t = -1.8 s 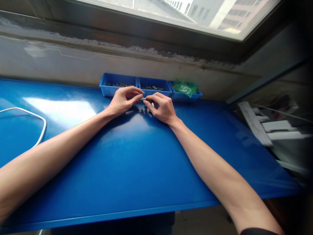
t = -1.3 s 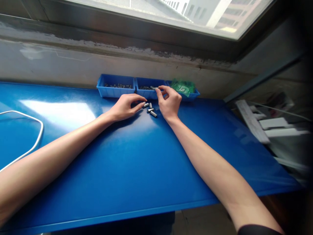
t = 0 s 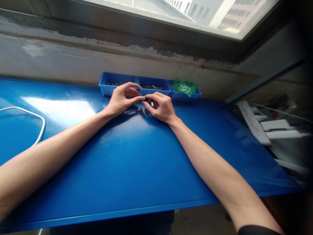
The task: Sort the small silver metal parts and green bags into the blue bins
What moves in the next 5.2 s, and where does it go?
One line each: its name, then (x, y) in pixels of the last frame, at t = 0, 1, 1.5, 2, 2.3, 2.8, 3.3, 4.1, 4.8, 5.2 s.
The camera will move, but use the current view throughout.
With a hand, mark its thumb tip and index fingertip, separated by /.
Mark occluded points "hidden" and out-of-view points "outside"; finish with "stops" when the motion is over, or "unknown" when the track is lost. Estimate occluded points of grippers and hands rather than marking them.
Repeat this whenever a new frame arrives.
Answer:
small silver metal cylinder: (152, 109) (152, 109) (151, 104) (149, 99) (147, 93) (160, 85) (158, 88) hidden hidden hidden
small silver metal cylinder: (155, 114) (155, 114) (151, 108) (147, 105) (145, 104) (147, 103) (148, 102) (144, 96) hidden hidden
left hand: (147, 100)/(141, 89) (150, 113)/(153, 106) (153, 109)/(152, 109) (152, 101)/(147, 100) (149, 92)/(144, 97) (150, 105)/(147, 104) (148, 103)/(150, 101) (147, 94)/(143, 92) (151, 104)/(153, 102) (148, 107)/(151, 107)
right hand: (144, 102)/(144, 99) (170, 82)/(162, 90) (170, 81)/(161, 95) (164, 84)/(158, 95) (147, 98)/(148, 93) (161, 85)/(160, 84) (157, 87)/(154, 89) (144, 100)/(144, 96) (161, 86)/(161, 87) (158, 87)/(155, 89)

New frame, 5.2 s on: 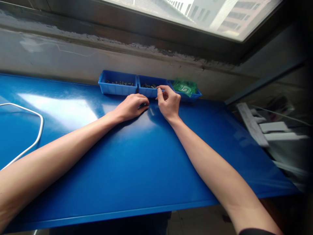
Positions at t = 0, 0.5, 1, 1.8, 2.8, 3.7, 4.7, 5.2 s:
small silver metal cylinder: (147, 101) (144, 101) (148, 96) (159, 87) hidden hidden hidden hidden
left hand: (148, 106)/(150, 106) (146, 96)/(150, 89) (151, 98)/(146, 90) (148, 85)/(145, 93) (137, 103)/(135, 107) (138, 106)/(134, 109) (138, 105)/(135, 109) (132, 96)/(133, 93)
right hand: (158, 87)/(155, 89) (155, 89)/(153, 88) (148, 98)/(147, 91) (160, 86)/(160, 85) (145, 104)/(151, 113) stops

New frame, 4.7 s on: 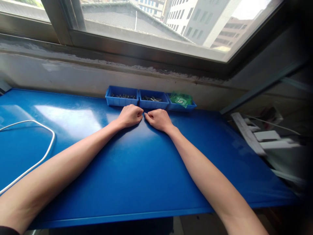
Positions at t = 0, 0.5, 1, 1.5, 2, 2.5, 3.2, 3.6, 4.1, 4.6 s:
blue plastic bin: (122, 97) (122, 97) (122, 103) (132, 118) (145, 116) (144, 109) (150, 106) (154, 106) (157, 106) (153, 105)
pile of small silver screws: (123, 96) (126, 99) (129, 102) (137, 120) (143, 117) hidden hidden hidden (154, 125) (154, 125)
left hand: (139, 115)/(136, 119) (134, 107)/(135, 104) (125, 108)/(127, 107) (141, 130)/(142, 124) (135, 124)/(147, 98) (143, 120)/(140, 85) (153, 119)/(143, 80) (153, 127)/(147, 93) (153, 124)/(150, 94) (149, 116)/(144, 97)
right hand: (146, 114)/(149, 122) (146, 114)/(151, 121) (145, 114)/(154, 120) (146, 116)/(149, 108) (159, 120)/(156, 107) (157, 120)/(156, 107) (162, 100)/(148, 103) (161, 101)/(153, 109) (157, 107)/(156, 114) (154, 108)/(153, 116)

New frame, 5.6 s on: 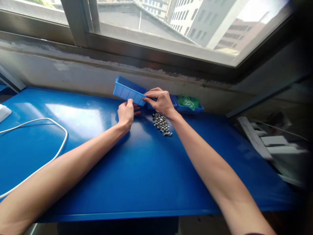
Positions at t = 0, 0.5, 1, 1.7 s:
blue plastic bin: (160, 102) (160, 102) (165, 100) (174, 96)
left hand: (133, 98)/(137, 102) (131, 98)/(132, 102) (138, 102)/(141, 105) (166, 117)/(159, 100)
right hand: (144, 98)/(142, 99) (147, 105)/(146, 98) (155, 107)/(153, 107) (156, 105)/(153, 106)

